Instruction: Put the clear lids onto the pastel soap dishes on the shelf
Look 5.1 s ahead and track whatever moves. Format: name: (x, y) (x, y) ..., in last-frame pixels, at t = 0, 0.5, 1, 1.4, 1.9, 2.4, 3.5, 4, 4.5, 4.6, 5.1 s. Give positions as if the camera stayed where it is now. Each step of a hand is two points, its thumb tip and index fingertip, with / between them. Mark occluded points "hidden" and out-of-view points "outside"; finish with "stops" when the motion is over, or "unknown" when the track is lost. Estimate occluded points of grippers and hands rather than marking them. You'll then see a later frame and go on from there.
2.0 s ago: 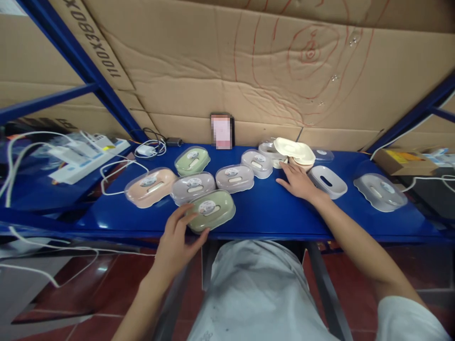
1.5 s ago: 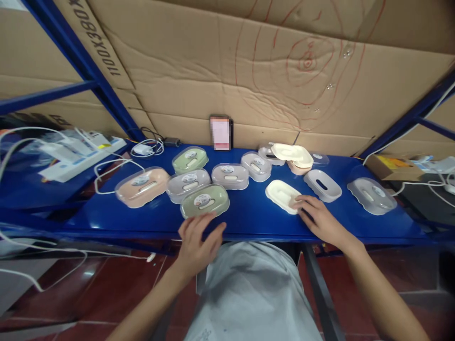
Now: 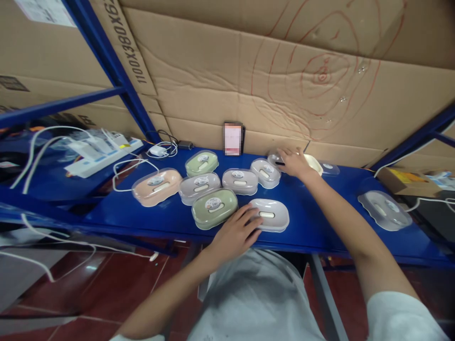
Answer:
green soap dish tray: (215, 209) (215, 209) (215, 209) (215, 209) (215, 209) (215, 209) (215, 209) (215, 209) (215, 209) (215, 209) (204, 210)
clear lid with sticker: (214, 205) (214, 205) (214, 205) (214, 205) (214, 205) (214, 205) (214, 205) (214, 205) (214, 205) (214, 205) (203, 206)
lavender soap dish tray: (269, 215) (269, 216) (269, 220) (270, 221) (265, 222) (263, 223) (255, 203) stops
clear lid with sticker: (277, 156) (291, 148) (297, 209) (295, 203) (265, 216) (263, 217) (253, 198) stops
cream soap dish base: (299, 164) (299, 164) (299, 164) (299, 164) (299, 164) (299, 164) (290, 208) (298, 220) (294, 221) (294, 221) (298, 228)
lavender soap dish tray: hidden (279, 162) (279, 162) (279, 162) (279, 162) (279, 162) (279, 162) (283, 166) (301, 199) (303, 207) (291, 216)
left hand: (259, 231)/(265, 222) (260, 231)/(264, 221) (263, 236)/(261, 228) (258, 233)/(262, 223) (259, 232)/(263, 213) (259, 235)/(258, 219) (267, 232)/(277, 225) (281, 235)/(287, 233) (283, 234)/(286, 233) (285, 236)/(291, 232) (227, 218)/(231, 205)
right hand: (277, 164)/(277, 152) (295, 145)/(292, 140) (295, 218)/(291, 204) (303, 216)/(299, 200) (276, 238)/(270, 219) (277, 237)/(266, 223) (294, 194)/(282, 188) (286, 177)/(283, 173) (314, 214)/(308, 205) (316, 225)/(309, 213) (285, 239)/(286, 221)

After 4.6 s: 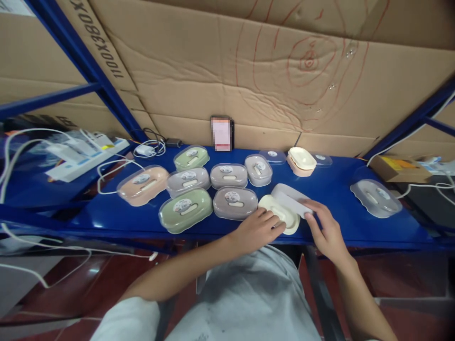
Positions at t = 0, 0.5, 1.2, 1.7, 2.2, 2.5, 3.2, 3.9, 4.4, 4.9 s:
green soap dish tray: (186, 210) (188, 209) (188, 196) stops
clear lid with sticker: (183, 206) (182, 204) (186, 191) stops
lavender soap dish tray: (291, 199) (281, 209) (283, 215) (269, 224) (268, 223) (269, 223) (266, 222) (264, 221) (262, 219) (290, 190)
clear lid with sticker: (272, 156) (272, 156) (272, 156) (274, 158) (313, 196) (301, 200) (268, 217) (266, 215) (263, 215) (292, 185)
left hand: (277, 229)/(283, 224) (218, 215)/(219, 201) (241, 224)/(252, 214) (260, 241)/(262, 232) (259, 239)/(262, 231) (258, 238)/(262, 218) (257, 236)/(263, 225) (258, 233)/(265, 218) (257, 232)/(263, 218) (257, 234)/(261, 222)
right hand: (306, 217)/(300, 205) (276, 232)/(277, 214) (293, 240)/(286, 226) (277, 166)/(278, 158) (310, 207)/(315, 195) (310, 214)/(309, 200) (279, 241)/(275, 228) (278, 239)/(272, 223) (275, 240)/(270, 225) (298, 206)/(298, 187)

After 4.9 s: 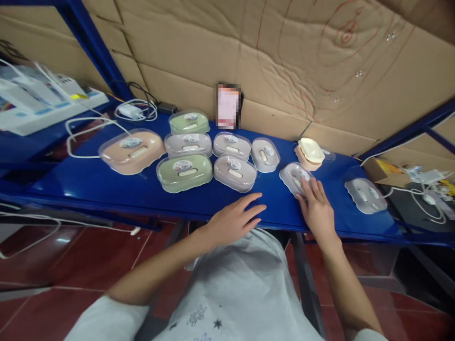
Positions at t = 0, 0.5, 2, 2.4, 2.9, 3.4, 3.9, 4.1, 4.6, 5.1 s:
lavender soap dish tray: (235, 173) (235, 173) (235, 173) (235, 173) (235, 173) (235, 173) (235, 173) (235, 173) (235, 174) (257, 188)
clear lid with sticker: (234, 166) (234, 166) (234, 166) (234, 166) (234, 166) (234, 166) (234, 166) (234, 166) (234, 166) (258, 180)
lavender soap dish tray: (296, 180) (294, 147) stops
clear lid with sticker: (299, 175) (294, 143) stops
peach soap dish tray: (308, 160) (310, 165) (274, 198) (272, 199) (273, 198) (272, 201) (269, 203) (270, 203) (296, 194) (327, 175)
cream soap dish base: (311, 150) (314, 152) (274, 209) (272, 212) hidden hidden hidden hidden hidden hidden
clear lid with sticker: (328, 154) (328, 154) (328, 154) (328, 154) (319, 155) (292, 192) (274, 200) (275, 199) (300, 191) (330, 172)
left hand: (258, 219)/(264, 208) (258, 220)/(261, 214) (261, 217)/(269, 202) (259, 217)/(262, 212) (258, 216)/(266, 210) (256, 214)/(260, 199) (257, 215)/(262, 196) (257, 215)/(262, 195) (238, 198)/(248, 189) (248, 204)/(253, 188)
right hand: (298, 196)/(301, 178) (307, 177)/(312, 166) (290, 212)/(285, 196) (287, 217)/(280, 204) (310, 156)/(314, 151) (297, 212)/(294, 191) (272, 222)/(270, 203) (275, 220)/(270, 202) (298, 207)/(299, 190) (259, 199)/(254, 179)

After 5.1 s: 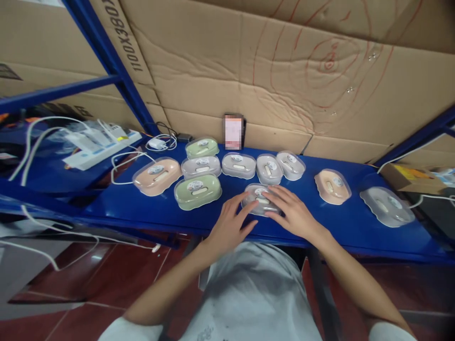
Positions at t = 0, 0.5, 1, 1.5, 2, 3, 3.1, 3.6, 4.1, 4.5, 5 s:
cream soap dish base: hidden hidden (259, 215) (242, 196) (239, 195) (236, 197) stops
lavender soap dish tray: (262, 202) (265, 212) (277, 199) (290, 199) (303, 211) stops
clear lid with sticker: (261, 194) (298, 191) (300, 182) stops
clear lid with sticker: (270, 166) (270, 166) (270, 166) (270, 166) (270, 166) (270, 163) (268, 161) (267, 160) stops
left hand: (254, 218)/(258, 202) (260, 228)/(264, 219) (259, 232)/(259, 228) (240, 212)/(248, 210) (248, 215)/(252, 213) (250, 216)/(252, 216) (250, 217)/(252, 216) (250, 217)/(252, 216) (234, 207)/(238, 201) (186, 189)/(183, 182) (189, 188)/(187, 182)
right hand: (265, 213)/(259, 193) (282, 219)/(276, 198) (282, 215)/(276, 205) (290, 200)/(285, 192) (278, 164)/(276, 158) (267, 177)/(269, 172) (258, 173)/(260, 164) (252, 160)/(246, 156) (238, 175)/(237, 171) (219, 190)/(215, 187) (206, 213)/(204, 199)

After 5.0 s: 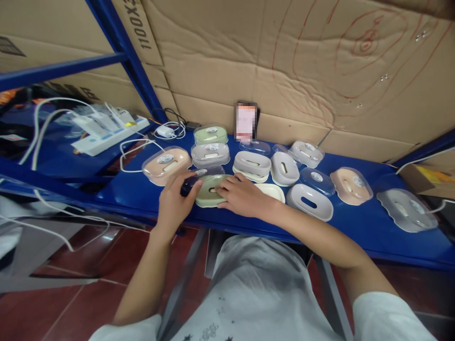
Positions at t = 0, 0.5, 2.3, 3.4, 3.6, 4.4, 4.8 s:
green soap dish tray: (213, 191) (244, 173) (266, 142) stops
clear lid with sticker: (200, 176) (212, 173) (225, 174) stops
clear lid with sticker: (309, 150) (309, 150) (309, 150) hidden hidden (335, 157) (335, 157)
lavender soap dish tray: (252, 165) (252, 165) (273, 164) (266, 163) stops
clear lid with sticker: (211, 150) (211, 150) (211, 150) (220, 148) (221, 147) (256, 163) (258, 164)
lavender soap dish tray: (210, 155) (210, 155) (210, 155) (210, 155) (210, 155) (223, 151) (230, 146)
left hand: (200, 181)/(197, 174) (214, 203)/(208, 177) (267, 170)/(272, 159) unknown
right hand: (217, 207)/(214, 192) (252, 184)/(249, 182) (312, 156)/(312, 147) (312, 153)/(306, 151) (308, 154)/(301, 153) (256, 170)/(257, 160) (263, 170)/(267, 168)

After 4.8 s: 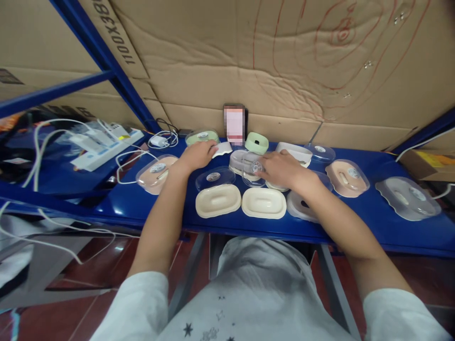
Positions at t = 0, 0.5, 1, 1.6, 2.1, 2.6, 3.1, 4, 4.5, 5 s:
lavender soap dish tray: (220, 150) (228, 143) (227, 137) (218, 157) stops
cream soap dish base: hidden (234, 149) (249, 140) (267, 141) stops
clear lid with sticker: (203, 136) hidden hidden (205, 136) (206, 138) (228, 135) (285, 138) hidden hidden hidden
green soap dish tray: (203, 139) (203, 139) (203, 139) (203, 139) (203, 139) (207, 142) (210, 143) (208, 120) (275, 130) (275, 137)
left hand: (217, 149)/(219, 149) (227, 133)/(229, 137) (219, 125)/(221, 130) (211, 143)/(209, 132) (213, 147)/(200, 135) (231, 146)/(225, 127) (213, 149)/(209, 145) (199, 123)/(201, 122) (195, 164)/(190, 146) unknown
right hand: (255, 171)/(260, 168) (245, 157)/(239, 127) (264, 138)/(262, 123) (274, 155)/(269, 145) (269, 152)/(264, 144) (253, 151)/(239, 128) (276, 143)/(273, 134) (264, 144)/(259, 119) (281, 138)/(275, 129) (263, 147)/(259, 120)

